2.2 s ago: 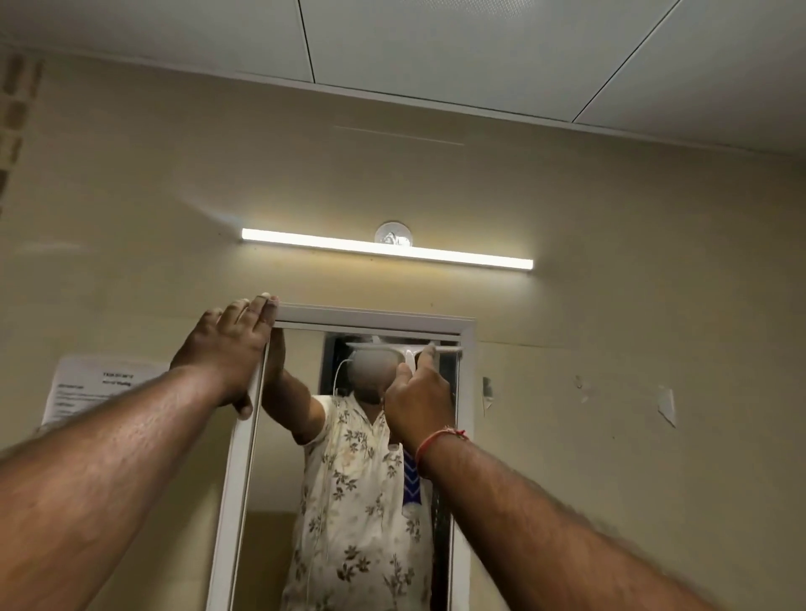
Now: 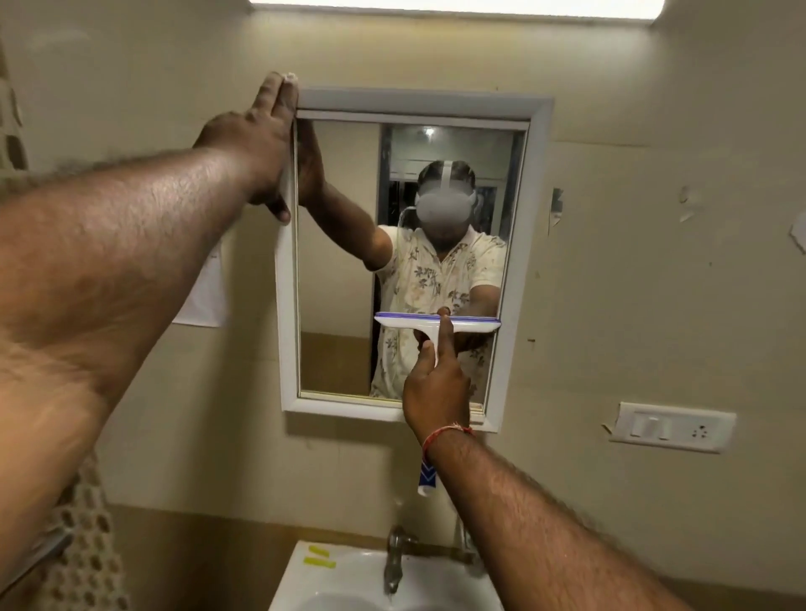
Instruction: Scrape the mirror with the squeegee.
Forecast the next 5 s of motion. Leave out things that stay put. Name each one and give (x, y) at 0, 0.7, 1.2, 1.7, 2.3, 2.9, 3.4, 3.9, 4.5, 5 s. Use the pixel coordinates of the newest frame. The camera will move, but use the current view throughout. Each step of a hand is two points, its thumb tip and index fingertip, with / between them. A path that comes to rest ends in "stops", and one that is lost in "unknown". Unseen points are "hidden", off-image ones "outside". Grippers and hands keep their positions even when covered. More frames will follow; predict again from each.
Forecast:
white and blue squeegee: (436, 350) (424, 441) (423, 440) (383, 367) (308, 179) (320, 176) (368, 186) (448, 193) (523, 197) (524, 202)
right hand: (429, 342)/(449, 310) (422, 430)/(439, 397) (418, 427)/(432, 392) (376, 362)/(382, 320) (285, 203)/(265, 166) (298, 188)/(282, 157) (343, 190)/(330, 163) (420, 199)/(406, 170) (495, 199)/(481, 171) (498, 209)/(485, 177)

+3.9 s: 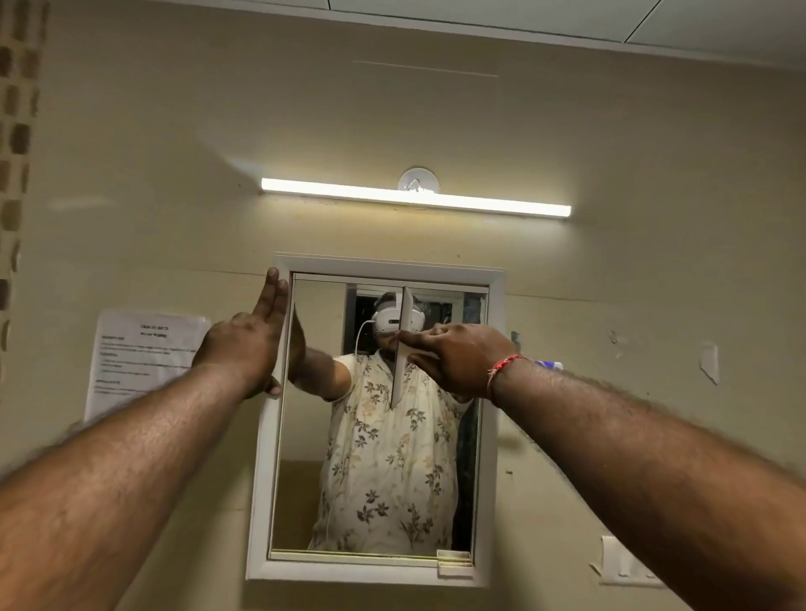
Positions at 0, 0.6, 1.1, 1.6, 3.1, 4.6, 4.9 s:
white and blue squeegee: (431, 345) (494, 349) (494, 353) (402, 432) (311, 456) (469, 479) (486, 483)
left hand: (259, 381)/(285, 276) (284, 383)/(285, 284) unknown
right hand: (407, 351)/(393, 324) (471, 351)/(456, 325) (474, 359)/(460, 330) (379, 451)/(357, 416) (292, 467)/(275, 430) (453, 484)/(435, 447) (466, 487)/(451, 450)

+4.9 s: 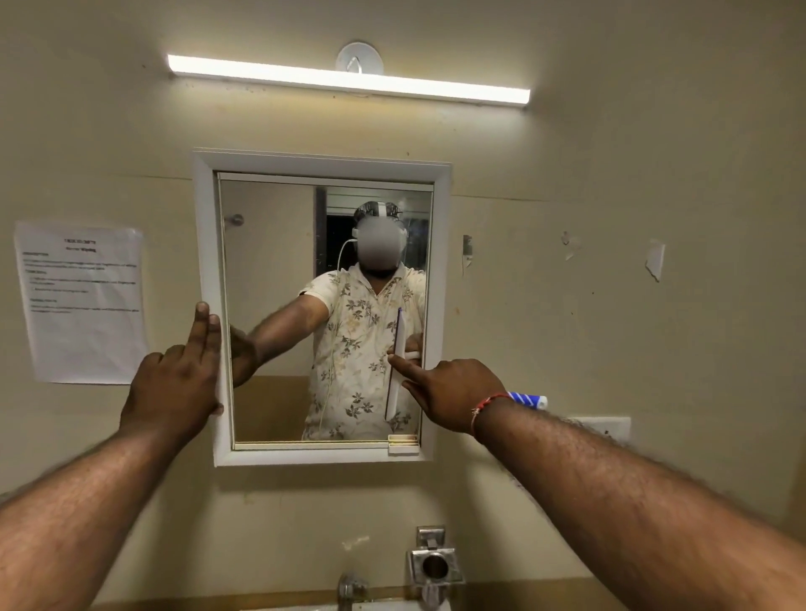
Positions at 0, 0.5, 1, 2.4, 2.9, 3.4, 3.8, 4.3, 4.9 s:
white and blue squeegee: (426, 375) (394, 386) (282, 416) (259, 398) (332, 399) (402, 399) (424, 401) (422, 404) (399, 310)
left hand: (207, 434)/(203, 329) (204, 428)/(203, 328) (204, 426)/(206, 341) (198, 432)/(205, 362) (206, 439)/(206, 365) (205, 438)/(206, 366) (203, 454)/(199, 374) (229, 446)/(217, 366) (256, 303)/(215, 209)
right hand: (406, 379)/(394, 348) (382, 392)/(367, 358) (265, 427)/(249, 392) (253, 404)/(224, 372) (326, 407)/(298, 373) (396, 412)/(366, 379) (422, 414)/(390, 376) (418, 413)/(390, 375) (400, 305)/(404, 269)

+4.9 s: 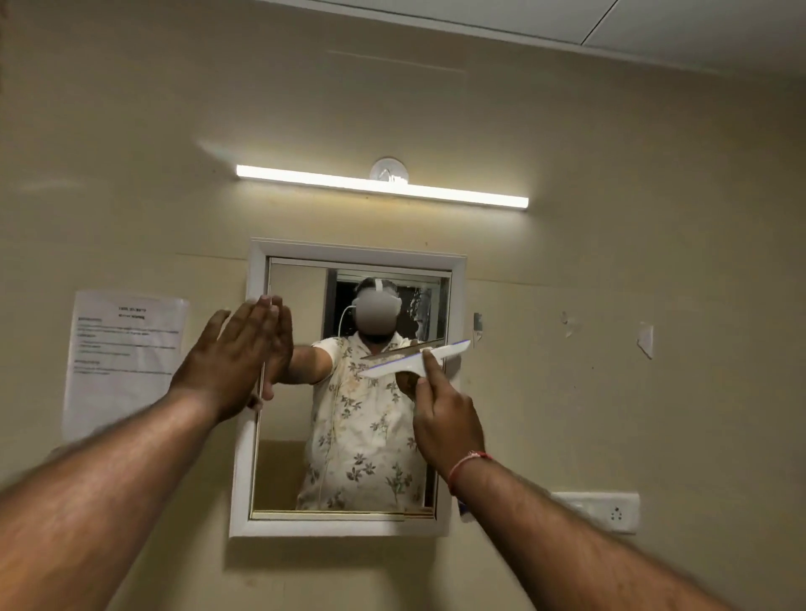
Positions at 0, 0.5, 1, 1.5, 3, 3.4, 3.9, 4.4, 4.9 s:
white and blue squeegee: (424, 382) (401, 301) (396, 299) (397, 301) (388, 440) (382, 524) (382, 552) (383, 563) outside
left hand: (299, 372)/(275, 292) (249, 329)/(253, 228) (253, 346)/(248, 229) (250, 365)/(240, 247) (251, 453)/(245, 382) (244, 490)/(241, 417) (232, 521)/(240, 449) (229, 581)/(235, 500) outside
right hand: (426, 377)/(429, 345) (396, 278)/(406, 261) (394, 277)/(392, 276) (394, 281)/(405, 266) (382, 426)/(395, 403) (377, 505)/(390, 476) (377, 531)/(390, 501) (377, 538)/(389, 511) outside

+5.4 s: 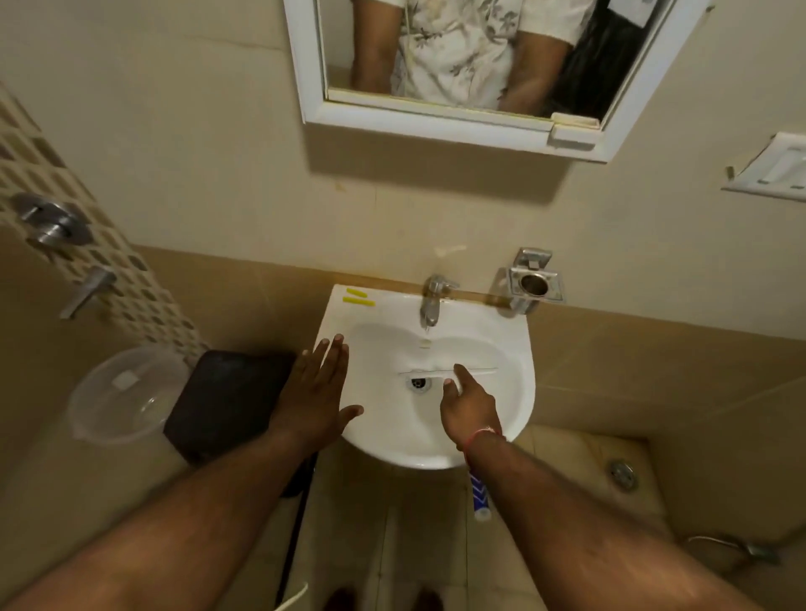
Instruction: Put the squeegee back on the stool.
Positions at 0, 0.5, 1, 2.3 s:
white and blue squeegee: (456, 397) (429, 399) (256, 399) (212, 390)
left hand: (362, 403)/(341, 343) (345, 422)/(317, 373) (239, 457)/(194, 421) (218, 471)/(182, 452)
right hand: (450, 379)/(457, 366) (417, 385)/(421, 367) (241, 407)/(249, 375) (219, 414)/(231, 384)

